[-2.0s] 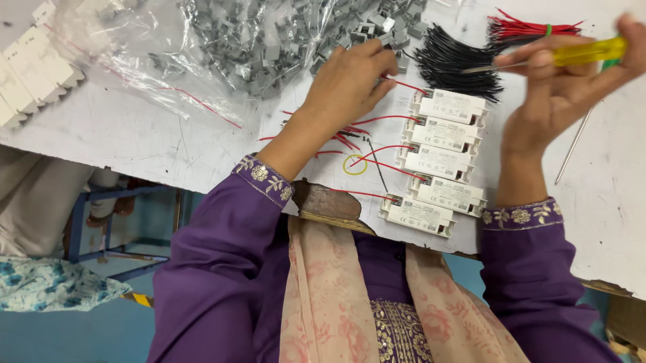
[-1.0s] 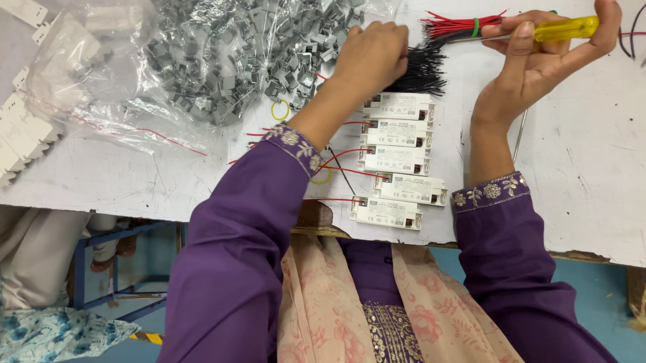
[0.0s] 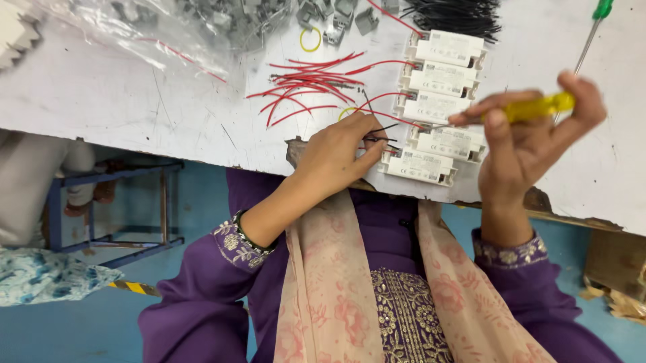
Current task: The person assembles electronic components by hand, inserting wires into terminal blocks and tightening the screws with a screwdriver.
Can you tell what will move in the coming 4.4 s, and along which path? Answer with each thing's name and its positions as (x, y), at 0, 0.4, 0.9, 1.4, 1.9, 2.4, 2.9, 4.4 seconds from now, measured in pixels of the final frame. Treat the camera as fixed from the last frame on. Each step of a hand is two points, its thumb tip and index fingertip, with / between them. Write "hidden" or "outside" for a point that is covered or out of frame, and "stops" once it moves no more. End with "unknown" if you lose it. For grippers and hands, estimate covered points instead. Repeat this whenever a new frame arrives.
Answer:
yellow-handled screwdriver: (510, 113) (458, 147) (442, 163) (445, 167) (444, 172) (514, 139) (480, 131) (468, 138)
short black wire: (378, 147) (376, 149) (384, 142) (385, 139) (389, 144) (351, 160) stops
short black wire: (382, 139) (389, 142) (392, 142) (392, 144) (397, 147) (381, 118) (401, 127) (414, 130)
short black wire: (382, 129) (387, 139) (393, 139) (393, 139) (398, 143) (374, 113) (404, 125) (417, 126)
left hand: (383, 146)/(379, 138) (382, 149)/(376, 140) (385, 151)/(376, 142) (384, 152)/(378, 144) (391, 154)/(382, 145) (364, 119)/(358, 113) (396, 132)/(393, 117) (402, 127)/(407, 117)
right hand: (492, 106)/(556, 83) (442, 145)/(484, 128) (431, 157)/(464, 154) (436, 163)/(472, 165) (435, 163)/(469, 171) (501, 134)/(568, 132) (467, 125)/(513, 117) (457, 129)/(494, 128)

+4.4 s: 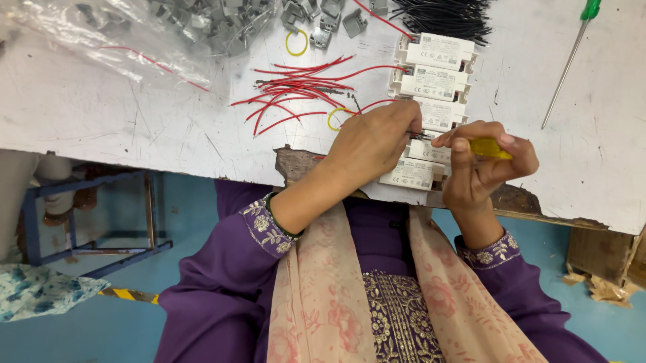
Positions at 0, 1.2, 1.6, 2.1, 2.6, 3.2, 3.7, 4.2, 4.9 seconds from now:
yellow-handled screwdriver: (472, 146) (475, 96) (470, 103) (468, 103) (562, 77) (550, 85) (509, 62) (476, 53) (474, 60)
short black wire: (418, 137) (387, 148) stops
short black wire: (422, 134) (410, 95) (414, 96) (414, 99) (376, 114) stops
left hand: (405, 133)/(411, 124) (400, 98)/(396, 88) (396, 101)/(393, 97) (399, 100)/(397, 95) (447, 35)/(449, 10) outside (404, 73)/(392, 68) (388, 65)/(377, 61) (386, 68)/(378, 63)
right hand: (460, 137)/(499, 137) (459, 93)/(502, 80) (453, 97)/(489, 92) (452, 96)/(491, 90) (554, 67)/(632, 53) (542, 72)/(610, 63) (491, 53)/(557, 32) (457, 53)/(512, 29) (450, 61)/(500, 39)

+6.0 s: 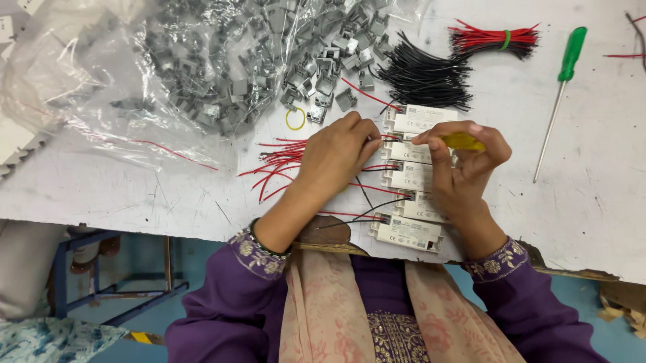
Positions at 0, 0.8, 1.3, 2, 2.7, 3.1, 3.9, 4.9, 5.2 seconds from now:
yellow-handled screwdriver: (446, 140) (568, 143) (493, 118) (446, 112) (448, 110) (454, 118) (519, 93) (509, 109) (509, 109)
short black wire: (386, 139) (376, 139) (370, 138) stops
short black wire: hidden hidden (393, 110) (391, 119) (395, 119) (399, 121) (371, 95) stops
clear plastic bag of grey covers: (172, 73) (172, 73) (172, 73) (172, 73) (172, 73) (172, 73) (207, 88) (239, 74) (238, 79)
left hand: (382, 142)/(373, 137) (428, 97)/(422, 77) (413, 100)/(411, 100) (385, 123)/(379, 119) (390, 117)/(384, 115) (397, 120)/(390, 118) (175, 170)/(178, 160) (281, 117)/(250, 88) (270, 136)/(248, 103)
right hand: (431, 139)/(468, 133) (548, 127)/(618, 111) (476, 108)/(527, 87) (435, 107)/(476, 94) (432, 113)/(471, 96) (436, 118)/(477, 105) (500, 90)/(514, 69) (474, 201)/(473, 202) (469, 203)/(468, 204)

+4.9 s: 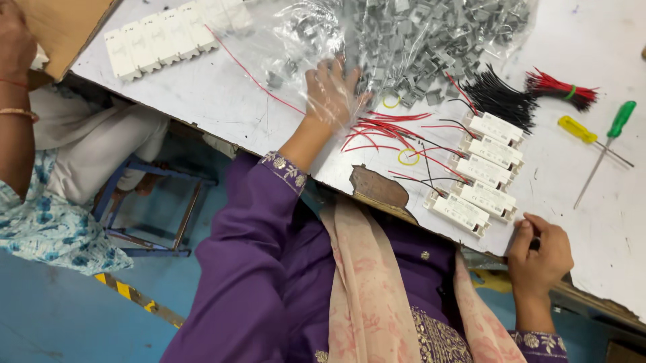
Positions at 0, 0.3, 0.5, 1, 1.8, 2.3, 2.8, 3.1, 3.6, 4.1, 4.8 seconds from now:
clear plastic bag of grey covers: (353, 48) (353, 50) (353, 49) (349, 55) (328, 56) stops
handful of grey plastic covers: hidden hidden (314, 52) (292, 74) (265, 147) (361, 185) (377, 136) (406, 74) (408, 62) (410, 49) hidden
grey plastic cover: hidden hidden hidden hidden hidden (370, 160) (386, 117) (458, 58) hidden hidden (498, 178)
left hand: (371, 96)/(354, 65) (354, 110)/(345, 78) (336, 53)/(327, 37) (270, 50)/(295, 49) (250, 130)/(261, 120) (349, 159)/(369, 146) (359, 109)/(382, 104) (407, 51)/(408, 49) (398, 67)/(402, 51) (411, 32)/(416, 29) (446, 94)/(452, 79)
right hand: (528, 219)/(527, 219) (522, 219)/(520, 220) (523, 221)/(520, 220) (524, 220)/(521, 221) (549, 227)/(545, 226) (366, 208)/(369, 175) (387, 160)/(390, 140) (464, 58)/(465, 53) (449, 64)/(452, 57) unknown

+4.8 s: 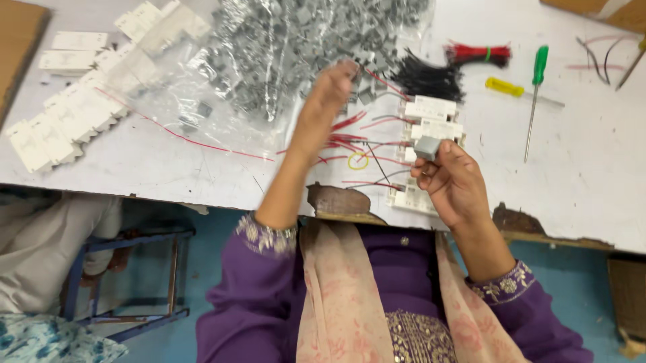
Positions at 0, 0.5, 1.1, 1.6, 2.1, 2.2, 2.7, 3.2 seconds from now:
short black wire: (369, 185) hidden hidden (396, 183) (396, 188) stops
grey plastic cover: (427, 147) (421, 157) (436, 161) (412, 177) (405, 181) (404, 182) (406, 189) hidden
left hand: (348, 89)/(353, 72) (410, 166)/(414, 147) (426, 163)/(430, 159) (387, 181)/(387, 175) (385, 186)/(381, 175) (386, 187)/(381, 174) (391, 192)/(384, 180) (391, 191)/(381, 180)
right hand: (448, 145)/(430, 152) (433, 155)/(420, 164) (437, 170)/(435, 151) (416, 184)/(419, 165) (406, 191)/(402, 171) (405, 191)/(402, 173) (409, 196)/(407, 180) (423, 134)/(427, 164)

